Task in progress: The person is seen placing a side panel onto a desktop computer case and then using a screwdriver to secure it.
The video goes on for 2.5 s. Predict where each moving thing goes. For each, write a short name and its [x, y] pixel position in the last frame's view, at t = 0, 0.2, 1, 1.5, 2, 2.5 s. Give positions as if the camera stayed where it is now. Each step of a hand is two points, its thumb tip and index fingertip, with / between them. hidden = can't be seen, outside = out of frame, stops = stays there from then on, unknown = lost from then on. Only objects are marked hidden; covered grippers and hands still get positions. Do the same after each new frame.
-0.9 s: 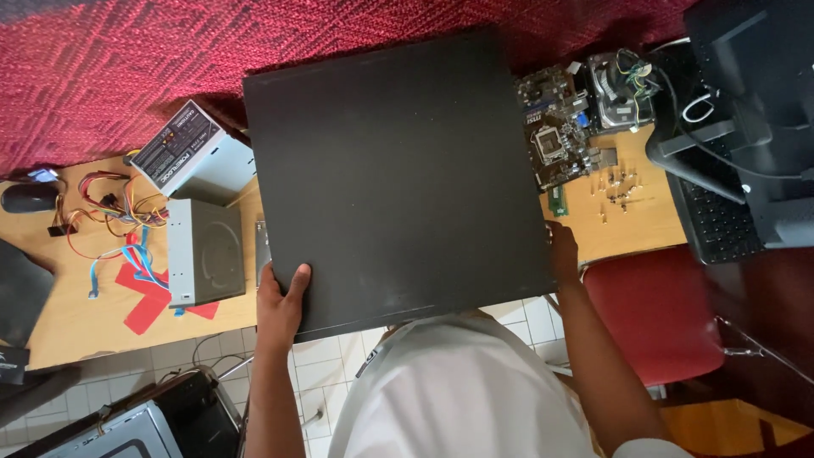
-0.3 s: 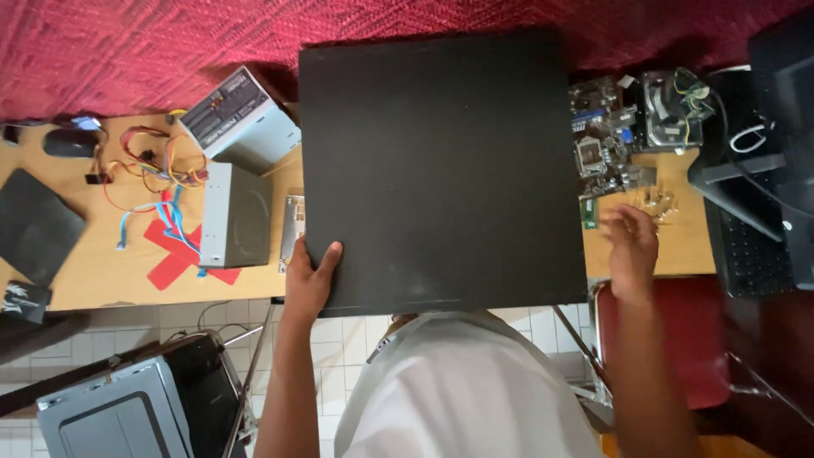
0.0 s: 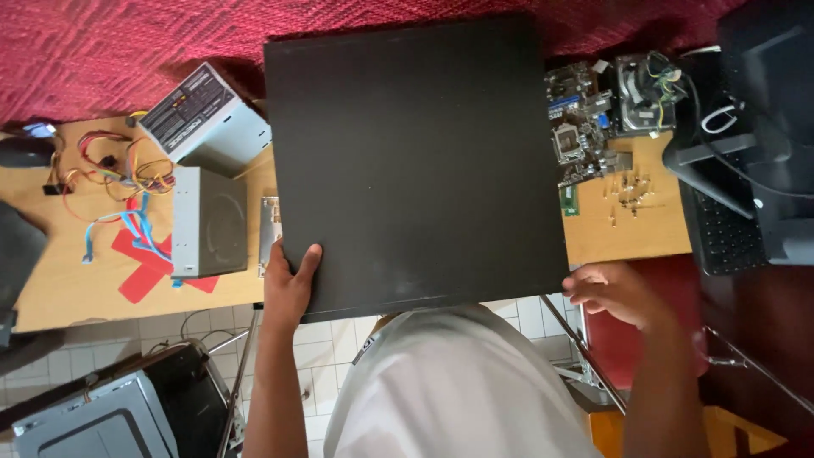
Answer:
black computer case side panel: [412, 167] [412, 167] [411, 166] [414, 169] [416, 165] [419, 193]
left hand: [317, 245]/[300, 240] [317, 243]/[300, 239] [309, 244]/[300, 231] [302, 246]/[304, 235] [313, 164]/[297, 167] [305, 201]/[288, 207]
right hand: [568, 294]/[568, 287] [573, 292]/[573, 294] [506, 192]/[559, 161] [523, 193]/[552, 174] [509, 135]/[546, 131] [519, 175]/[546, 168]

